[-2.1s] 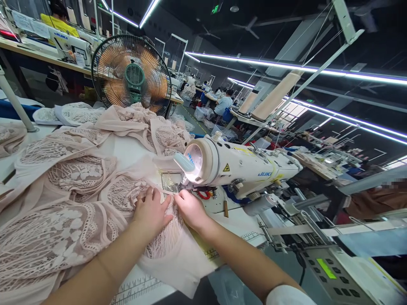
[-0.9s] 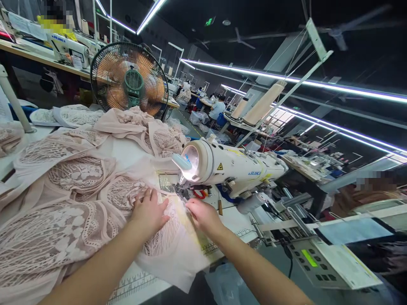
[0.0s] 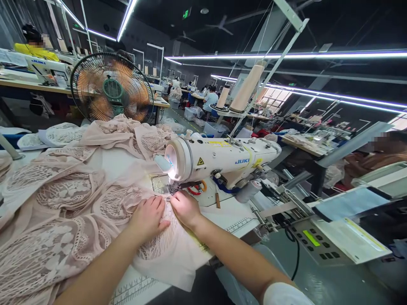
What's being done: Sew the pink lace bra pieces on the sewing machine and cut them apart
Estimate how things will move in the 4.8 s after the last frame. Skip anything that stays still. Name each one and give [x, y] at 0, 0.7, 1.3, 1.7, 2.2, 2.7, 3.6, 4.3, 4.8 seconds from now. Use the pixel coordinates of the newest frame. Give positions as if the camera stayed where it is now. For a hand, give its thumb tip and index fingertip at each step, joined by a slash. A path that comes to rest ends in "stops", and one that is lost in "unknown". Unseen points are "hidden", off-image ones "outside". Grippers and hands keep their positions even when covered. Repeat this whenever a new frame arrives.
left hand: [168, 220]/[166, 202] [167, 225]/[166, 203] [168, 226]/[168, 205] [168, 225]/[168, 205] [168, 225]/[167, 205] [167, 225]/[167, 206] [165, 222]/[167, 204] [172, 200]/[167, 188] [173, 201]/[168, 189]
right hand: [174, 200]/[174, 204] [173, 201]/[173, 206] [173, 200]/[173, 203] [175, 200]/[170, 200] [173, 200]/[168, 199] [174, 199]/[171, 200] [227, 197]/[225, 194] [192, 208]/[190, 212] [201, 211]/[198, 216]

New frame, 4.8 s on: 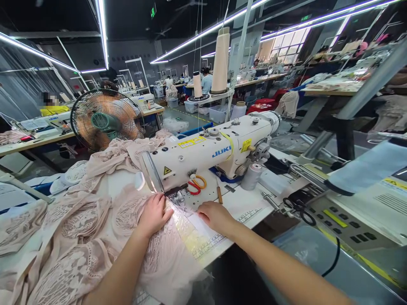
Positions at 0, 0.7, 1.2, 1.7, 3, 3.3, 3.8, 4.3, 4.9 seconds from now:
pink lace bra piece: [153, 233] [155, 232] [156, 233] [155, 233] [156, 235] [156, 234] [158, 232] [162, 233] [164, 232]
left hand: [171, 209]/[167, 198] [172, 212]/[168, 198] [173, 213]/[167, 198] [173, 212]/[167, 197] [162, 209]/[160, 213] [160, 207]/[161, 208] [170, 217]/[174, 218] [179, 218]/[178, 209] [179, 217]/[176, 208]
right hand: [200, 213]/[199, 218] [206, 215]/[204, 219] [204, 215]/[202, 212] [205, 215]/[203, 211] [187, 250]/[182, 237] [183, 244]/[180, 247] [191, 241]/[184, 235] [195, 238]/[186, 228] [194, 234]/[187, 230]

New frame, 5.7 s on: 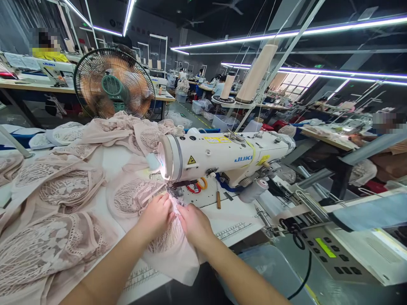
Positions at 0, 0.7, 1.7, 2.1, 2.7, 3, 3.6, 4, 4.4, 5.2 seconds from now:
right hand: [181, 215]/[177, 207] [179, 226]/[177, 221] [183, 217]/[176, 208] [181, 219]/[174, 199] [178, 217]/[175, 203] [179, 215]/[175, 202] [182, 215]/[174, 200] stops

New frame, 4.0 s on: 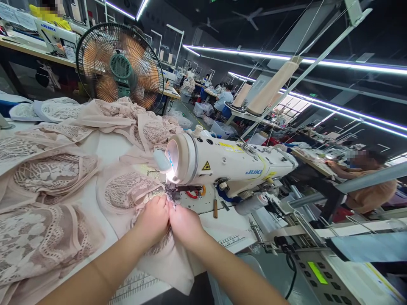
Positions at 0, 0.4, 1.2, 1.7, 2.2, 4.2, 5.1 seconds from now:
pink lace bra piece: [149, 222] [148, 222] [147, 220] [151, 222] [153, 223] [130, 225] [130, 225]
left hand: [164, 212]/[167, 205] [163, 212]/[167, 203] [167, 212]/[166, 198] [165, 198]/[165, 197] [166, 197]/[166, 204] unknown
right hand: [176, 217]/[170, 201] [175, 217]/[169, 202] [178, 218]/[172, 203] [189, 221]/[182, 211] [194, 229]/[186, 219] [172, 186]/[169, 189] [176, 151]/[172, 124]

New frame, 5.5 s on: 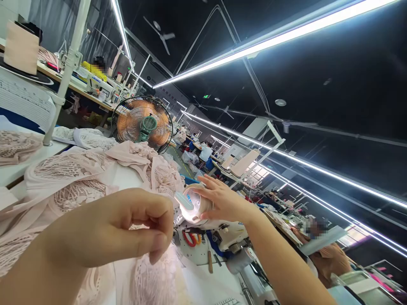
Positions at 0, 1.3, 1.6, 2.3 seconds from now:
left hand: [169, 241]/[155, 256] [170, 260]/[158, 271] [166, 258]/[154, 266] [163, 253]/[153, 260]
right hand: [202, 218]/[190, 191] [188, 189]/[185, 193] [190, 187]/[184, 191] [188, 191]/[182, 188]

